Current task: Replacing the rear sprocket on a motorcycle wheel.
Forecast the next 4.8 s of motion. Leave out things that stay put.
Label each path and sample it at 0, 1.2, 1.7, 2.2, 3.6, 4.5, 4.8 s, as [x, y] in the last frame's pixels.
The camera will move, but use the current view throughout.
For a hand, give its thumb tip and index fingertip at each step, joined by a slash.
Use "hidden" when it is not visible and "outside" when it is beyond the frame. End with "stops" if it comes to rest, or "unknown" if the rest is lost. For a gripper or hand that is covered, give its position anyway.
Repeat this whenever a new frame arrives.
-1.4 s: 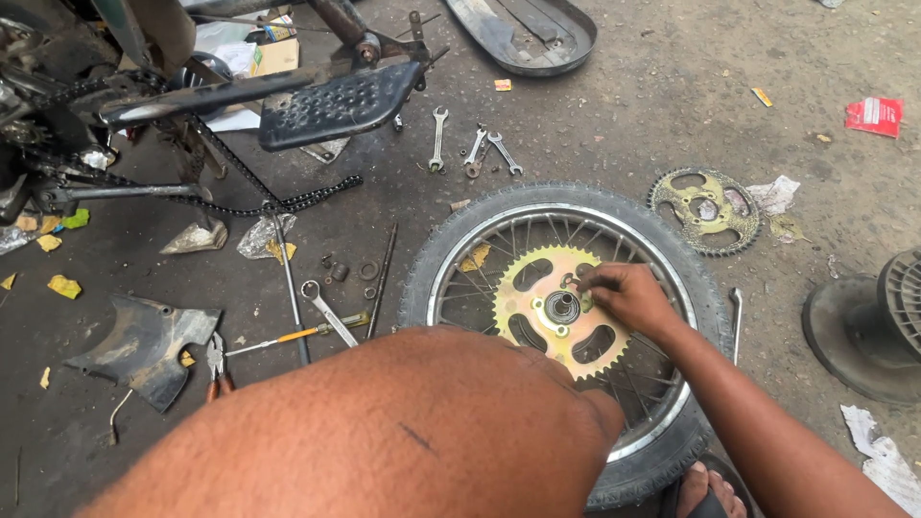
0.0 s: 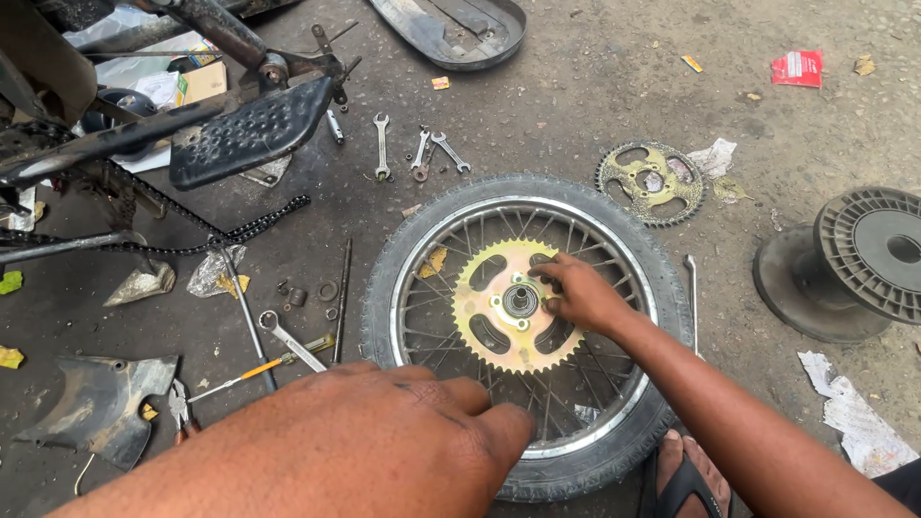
right hand: [547, 303]/[530, 274] [550, 303]/[513, 273] [519, 284]/[506, 257] [286, 461]/[281, 430] [423, 416]/[411, 385] [527, 335]/[527, 331] [529, 334]/[521, 322]

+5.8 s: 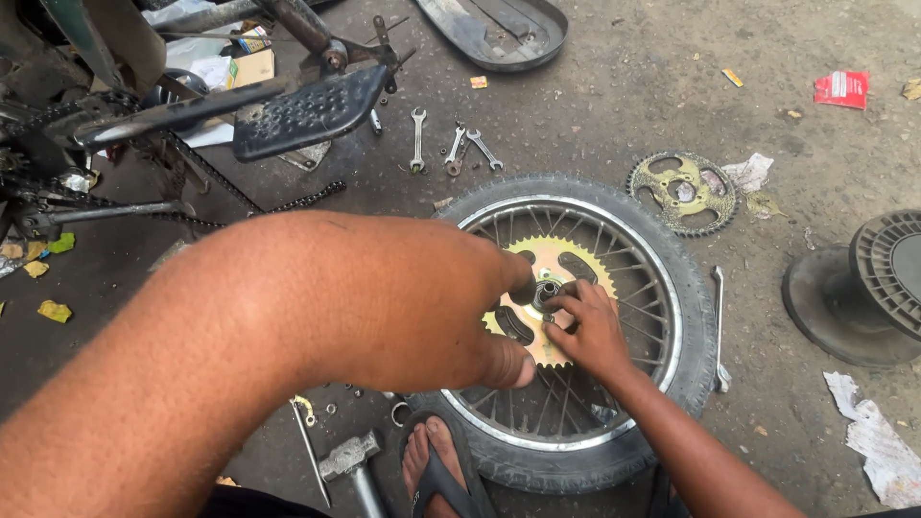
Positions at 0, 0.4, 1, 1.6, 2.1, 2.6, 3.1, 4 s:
left hand: [518, 381]/[508, 282] [515, 363]/[499, 265] [517, 366]/[497, 271] [520, 363]/[507, 278] [513, 358]/[508, 272] [502, 353]/[497, 271] [496, 351]/[493, 268] [473, 340]/[460, 247]
right hand: [546, 328]/[550, 311] [545, 322]/[548, 309] [548, 319]/[550, 308] [540, 316]/[552, 316] [536, 321]/[559, 326] [541, 317]/[559, 321] [551, 327]/[552, 308] [526, 333]/[536, 326]

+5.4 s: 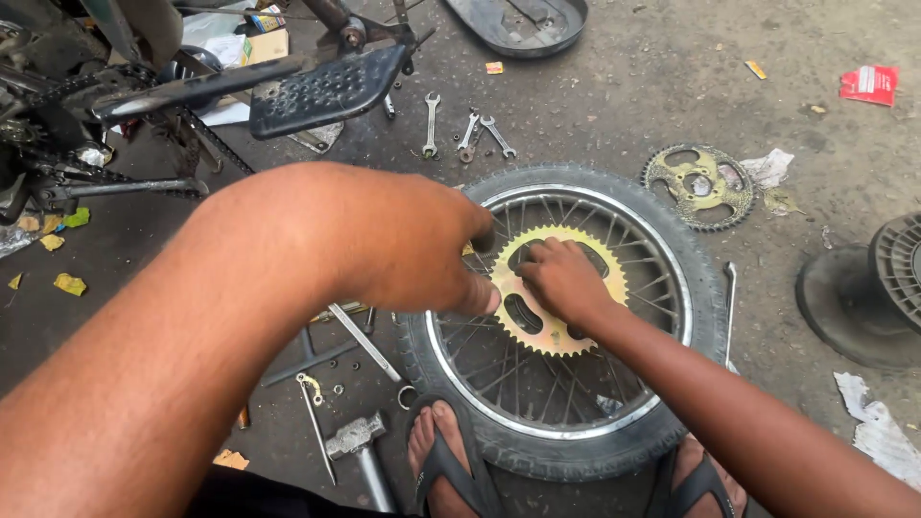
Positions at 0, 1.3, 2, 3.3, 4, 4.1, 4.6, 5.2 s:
left hand: [489, 309]/[478, 236] [504, 308]/[481, 235] [503, 313]/[486, 243] [503, 321]/[490, 252] [502, 328]/[489, 259] [502, 325]/[488, 258] [495, 332]/[484, 271] [505, 337]/[487, 263]
right hand: [529, 282]/[524, 272] [538, 297]/[541, 277] [535, 291]/[541, 269] [531, 292]/[541, 268] [538, 298]/[538, 277] [534, 297]/[540, 277] [536, 302]/[539, 281] [533, 299]/[542, 293]

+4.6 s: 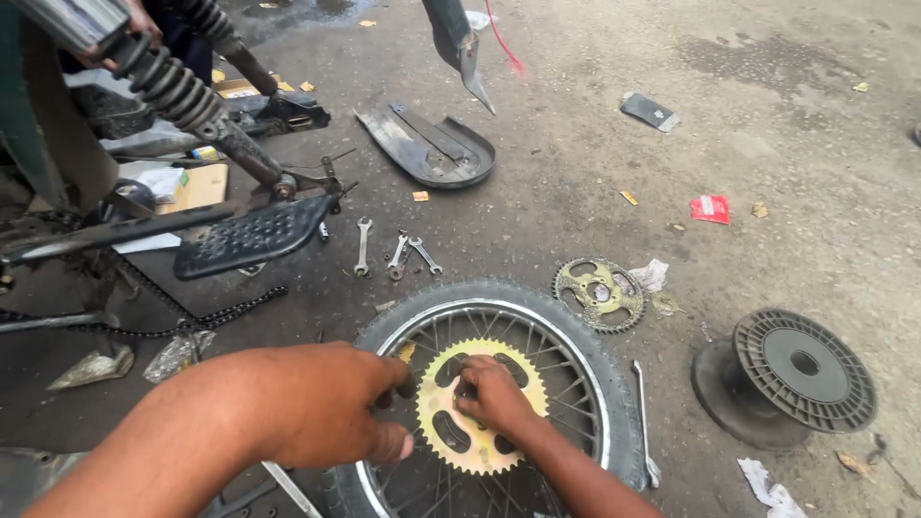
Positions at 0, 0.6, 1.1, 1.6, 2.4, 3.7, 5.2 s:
long silver ring spanner: [643, 422] [643, 422] [643, 422] [643, 422] [643, 422] [643, 422] [657, 372]
left hand: [401, 453]/[395, 390] [409, 458]/[398, 382] [413, 462]/[406, 394] [386, 443]/[379, 372] [314, 422]/[307, 383] [420, 439]/[410, 369] [493, 373]/[472, 360]
right hand: [461, 407]/[463, 385] [458, 404]/[468, 396] [453, 405]/[467, 403] [456, 395]/[464, 393] outside [538, 357]/[537, 345] [673, 412]/[672, 409]

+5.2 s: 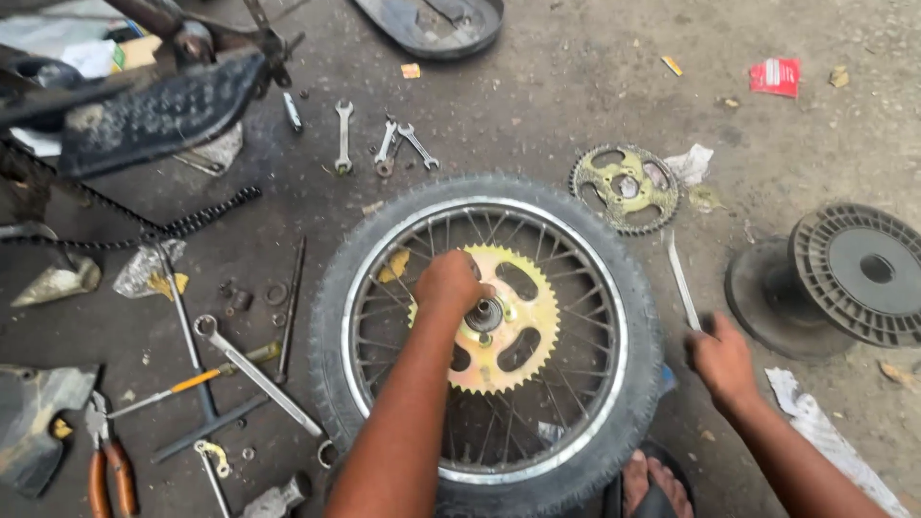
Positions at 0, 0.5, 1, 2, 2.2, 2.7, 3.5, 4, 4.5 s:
long silver ring spanner: [686, 299] [583, 303] [569, 311] [562, 304] [572, 309] [602, 324] [693, 368] stops
left hand: [493, 298]/[470, 283] [489, 302]/[460, 281] [486, 303]/[460, 280] [487, 302]/[465, 285] [485, 298]/[468, 285] [481, 275]/[492, 261] [422, 312]/[397, 291] [446, 317]/[414, 304] [445, 321]/[413, 309]
right hand: [697, 341]/[695, 337] [608, 344]/[602, 315] [623, 357]/[587, 321] [613, 322]/[596, 296] [645, 318]/[636, 292] [625, 300]/[630, 276] [529, 303]/[533, 285] [517, 325]/[513, 319] [522, 316]/[523, 314]

